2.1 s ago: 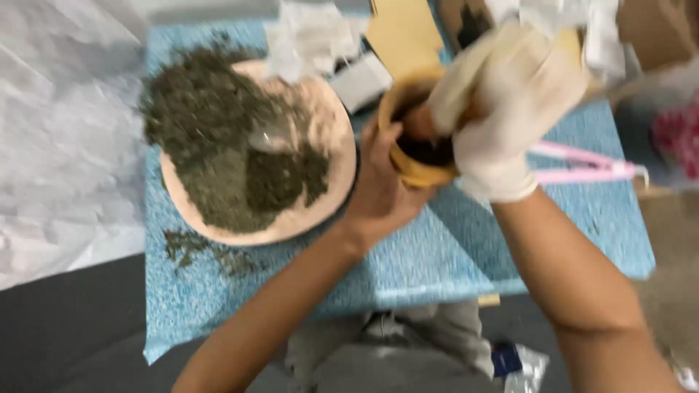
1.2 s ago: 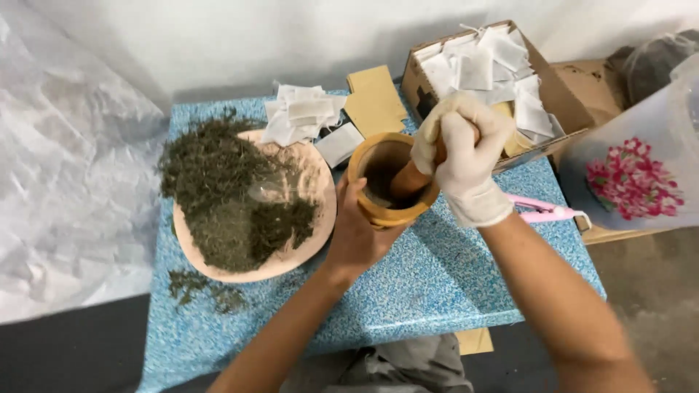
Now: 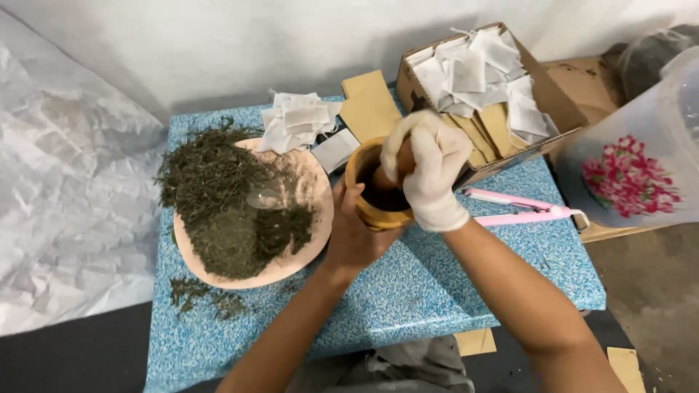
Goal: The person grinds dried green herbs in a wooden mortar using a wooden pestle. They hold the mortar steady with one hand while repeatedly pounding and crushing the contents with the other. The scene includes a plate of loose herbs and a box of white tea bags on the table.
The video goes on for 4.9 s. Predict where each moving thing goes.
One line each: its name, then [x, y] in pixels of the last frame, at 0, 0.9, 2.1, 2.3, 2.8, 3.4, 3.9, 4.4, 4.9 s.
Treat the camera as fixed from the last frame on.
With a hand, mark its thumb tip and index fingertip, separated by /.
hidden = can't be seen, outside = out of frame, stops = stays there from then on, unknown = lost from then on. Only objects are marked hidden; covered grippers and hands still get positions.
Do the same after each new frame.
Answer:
wooden pestle: [400, 164] [438, 166] [411, 175] [403, 161] [408, 167] [414, 178] [413, 166] [417, 161] [427, 168]
left hand: [406, 207]/[373, 182] [405, 218]/[364, 181] [405, 218]/[361, 177] [405, 216]/[361, 176] [405, 211]/[361, 175] [405, 220]/[363, 178] [407, 223]/[365, 180] [405, 219]/[364, 176] [405, 218]/[362, 176]
right hand: [411, 121]/[390, 152] [418, 152]/[424, 154] [387, 182]/[380, 179] [372, 175]/[368, 166] [382, 185]/[383, 171] [399, 204]/[378, 178] [400, 195]/[379, 165] [405, 188]/[390, 151] [409, 196]/[394, 161]

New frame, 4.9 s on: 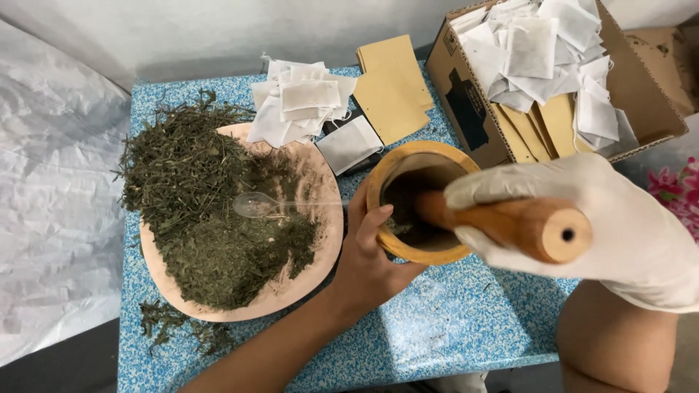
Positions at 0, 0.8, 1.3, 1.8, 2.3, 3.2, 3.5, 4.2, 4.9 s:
wooden pestle: [497, 221] [482, 199] [491, 233] [477, 234] [479, 226] [474, 205] [512, 197] [482, 197] [470, 200]
right hand: [465, 256]/[445, 202] [453, 229]/[444, 182] [457, 266]/[442, 211] [440, 257]/[433, 216] [445, 253]/[429, 216] [447, 241]/[435, 189] [488, 239]/[473, 166] [435, 215]/[439, 177] [438, 225]/[435, 203]

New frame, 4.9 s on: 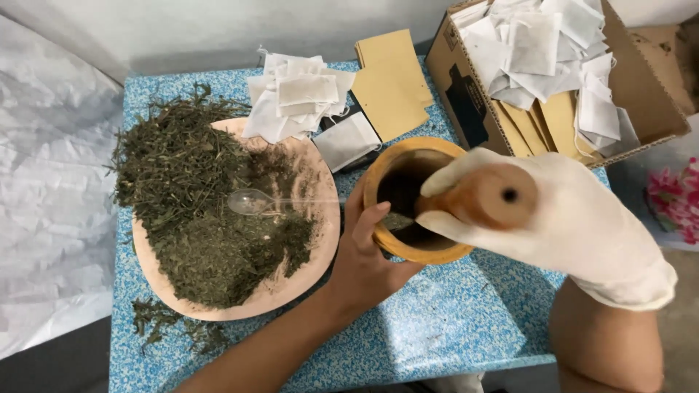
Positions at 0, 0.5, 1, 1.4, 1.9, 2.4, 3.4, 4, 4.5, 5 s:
wooden pestle: [472, 201] [503, 214] [466, 174] [459, 183] [462, 193] [465, 207] [457, 193] [465, 193] [455, 178] [487, 206]
left hand: [434, 249]/[391, 207] [438, 254]/[391, 205] [434, 252]/[390, 208] [439, 252]/[393, 206] [433, 250]/[391, 206] [435, 253]/[391, 206] [434, 249]/[391, 208] [434, 253]/[393, 208] [433, 253]/[392, 207] [445, 262]/[368, 168]
right hand: [438, 225]/[436, 203] [461, 259]/[451, 202] [437, 199]/[432, 160] [439, 207]/[444, 165] [448, 212]/[451, 159] [454, 207]/[455, 187] [440, 215]/[433, 178] [440, 214]/[449, 179] [434, 208]/[424, 187] [463, 226]/[464, 184]

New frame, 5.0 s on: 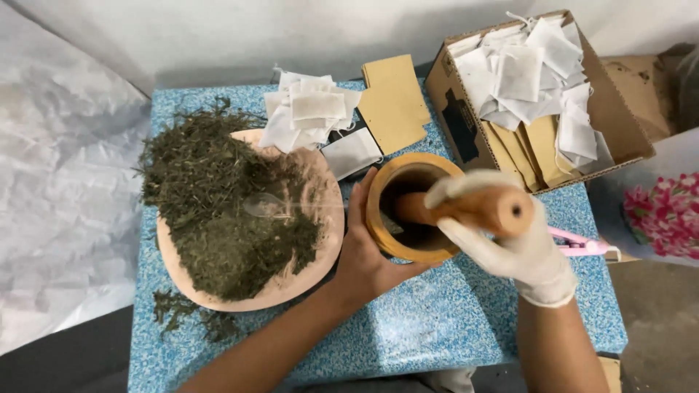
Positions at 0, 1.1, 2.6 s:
wooden mortar: [417, 209] [261, 187] [290, 162]
wooden pestle: [464, 210] [427, 210] [447, 207]
left hand: [432, 259]/[366, 176] [305, 225]/[255, 158] [283, 195]/[351, 161]
right hand: [444, 225]/[445, 191] [427, 241]/[438, 201] [447, 223]/[459, 196]

